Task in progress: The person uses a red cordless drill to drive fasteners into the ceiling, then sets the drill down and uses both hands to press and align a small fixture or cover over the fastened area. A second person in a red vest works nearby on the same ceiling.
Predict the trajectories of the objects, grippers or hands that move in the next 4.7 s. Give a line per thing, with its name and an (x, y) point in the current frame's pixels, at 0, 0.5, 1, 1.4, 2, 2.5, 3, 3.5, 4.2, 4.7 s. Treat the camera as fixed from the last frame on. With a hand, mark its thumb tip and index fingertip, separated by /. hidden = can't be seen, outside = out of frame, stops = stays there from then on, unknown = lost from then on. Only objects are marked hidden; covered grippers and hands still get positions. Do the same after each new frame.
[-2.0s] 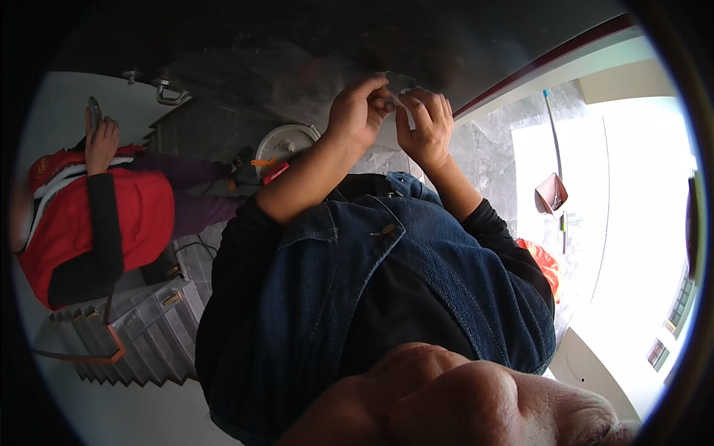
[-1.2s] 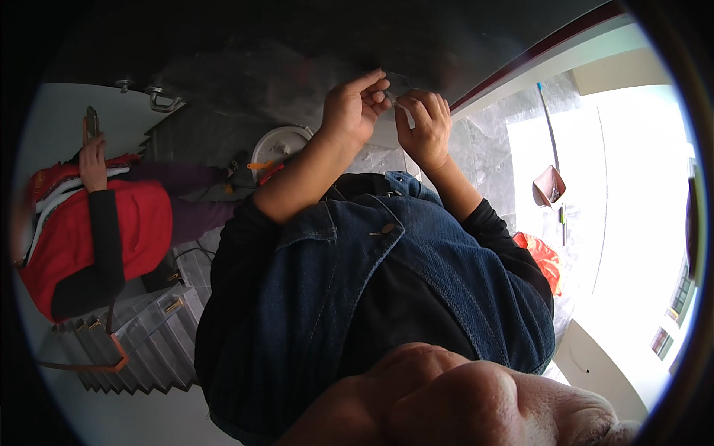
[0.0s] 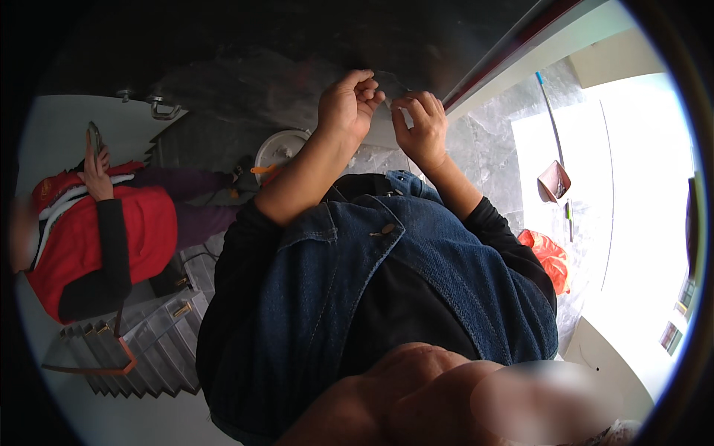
clear plastic protective film: (394, 99) (388, 101) (386, 98) (389, 83) (394, 86) (393, 87) (399, 99) (391, 96) stops
left hand: (366, 71)/(366, 74) (374, 86)/(371, 89) (369, 73)/(369, 76) (376, 84)/(370, 88) (376, 73)/(373, 79) (379, 91)/(374, 96) (361, 71)/(364, 74) (368, 82)/(365, 84) (364, 73)/(370, 79) (364, 73)/(370, 77)
right hand: (401, 107)/(400, 104) (400, 104)/(399, 100) (396, 101)/(392, 95) (398, 94)/(387, 83) (404, 98)/(392, 88) (400, 96)/(391, 87) (403, 105)/(399, 100) (396, 103)/(393, 98) (385, 115)/(384, 112) (385, 117)/(384, 114)

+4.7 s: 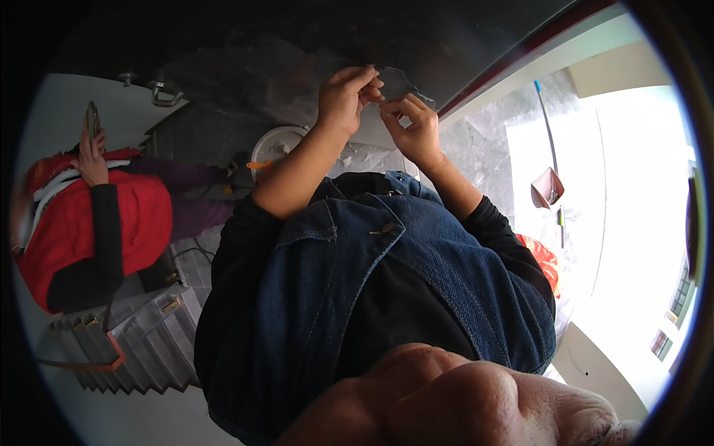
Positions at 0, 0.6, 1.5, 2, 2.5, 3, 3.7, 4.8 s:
clear plastic protective film: (394, 88) (394, 89) (388, 89) (391, 89) (392, 89) (393, 90) (382, 88) (377, 81)
left hand: (368, 68)/(373, 72) (365, 71)/(370, 71) (362, 71)/(362, 74) (365, 70)/(367, 75) (366, 76)/(366, 77) (366, 71)/(371, 76) (369, 78)/(372, 80) (363, 87)/(365, 89)
right hand: (387, 112)/(387, 109) (386, 117)/(386, 113) (384, 113)/(384, 109) (385, 114)/(385, 110) (385, 116)/(385, 112) (386, 116)/(385, 112) (383, 97)/(385, 87) (381, 79)/(377, 85)

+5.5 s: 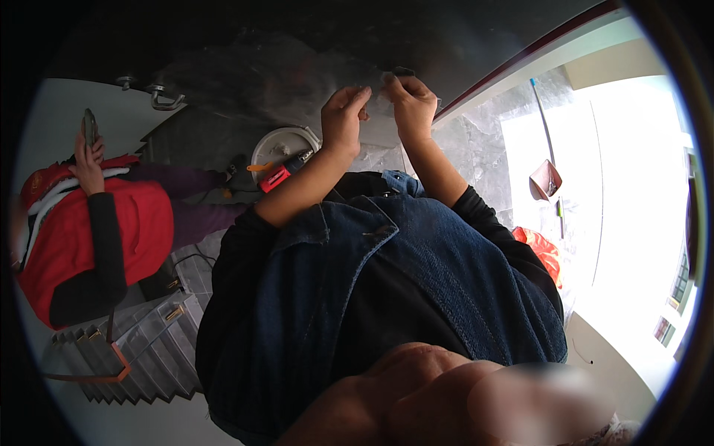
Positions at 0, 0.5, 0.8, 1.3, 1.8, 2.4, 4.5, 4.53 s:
clear plastic protective film: (388, 80) (394, 84) (387, 84) (361, 90) (354, 95) (389, 103) stops
left hand: (368, 90)/(367, 94) (355, 67)/(355, 73) (333, 53)/(338, 55) (361, 89)/(349, 78) (360, 103)/(342, 84) (332, 67)/(336, 64) (336, 57)/(338, 59) (336, 57)/(338, 58)
right hand: (390, 77)/(387, 85) (388, 93)/(393, 94) (379, 97)/(385, 94) (374, 96)/(371, 82) (365, 104)/(365, 103) (381, 97)/(389, 109) (376, 108)/(371, 106) (375, 108)/(370, 106)

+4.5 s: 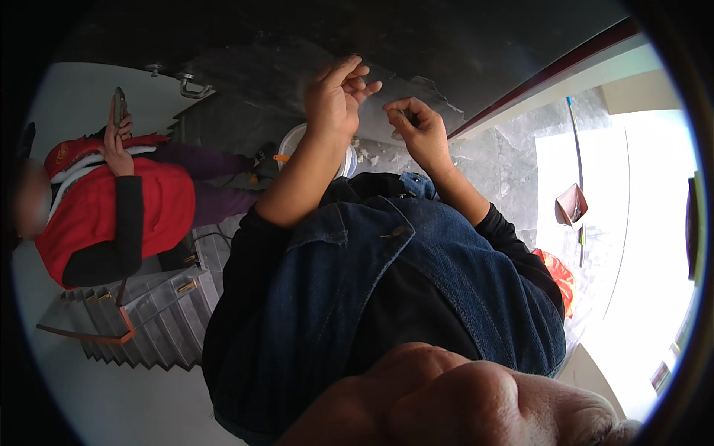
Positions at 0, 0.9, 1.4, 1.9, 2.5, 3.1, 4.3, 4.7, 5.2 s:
clear plastic protective film: (402, 113) (401, 113) (401, 114) (400, 114) (401, 116) (401, 117) (376, 108) (387, 111) (387, 110)
right hand: (391, 113)/(387, 111) (391, 111)/(387, 109) (392, 111)/(389, 109) (392, 112)/(388, 109) (392, 113)/(388, 111) (393, 115)/(389, 112) (373, 88)/(369, 95) (382, 95)/(379, 97) (380, 95)/(378, 98)

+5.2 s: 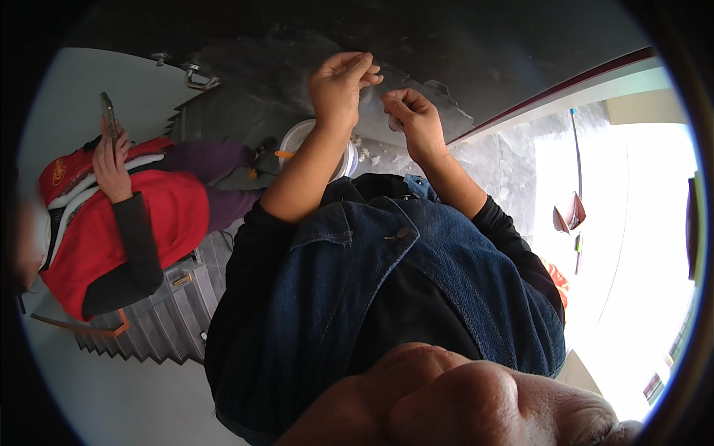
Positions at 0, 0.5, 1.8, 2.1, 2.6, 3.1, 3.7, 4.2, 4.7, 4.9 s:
clear plastic protective film: (394, 113) (396, 124) (420, 136) (417, 135) (414, 133) stops
left hand: (367, 58)/(366, 56) (369, 63)/(370, 63) (393, 73)/(394, 74) (391, 72)/(390, 74) (387, 71)/(387, 70) (386, 67)/(386, 68) stops
right hand: (387, 98)/(385, 101) (388, 109)/(385, 110) (413, 121)/(410, 123) (411, 121)/(407, 123) (408, 118)/(404, 118) (408, 116)/(406, 117) (406, 114)/(402, 115) stops

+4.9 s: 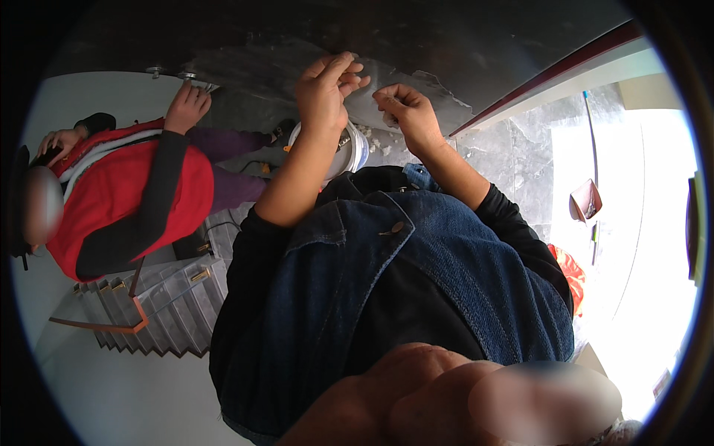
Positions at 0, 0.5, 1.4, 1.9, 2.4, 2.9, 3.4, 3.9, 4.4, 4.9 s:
clear plastic protective film: (387, 110) (384, 110) (353, 97) (347, 94) (365, 102) (354, 102) (350, 107) stops
left hand: (347, 57)/(348, 58) (344, 62)/(344, 62) (338, 81)/(337, 80) (327, 80)/(333, 78) (250, 40)/(266, 42) (252, 32)/(262, 35) stops
right hand: (379, 96)/(376, 98) (376, 92)/(373, 95) (351, 74)/(351, 81) (357, 82)/(357, 86) (365, 87)/(364, 102) (357, 99)/(351, 100) (353, 103)/(349, 103) stops

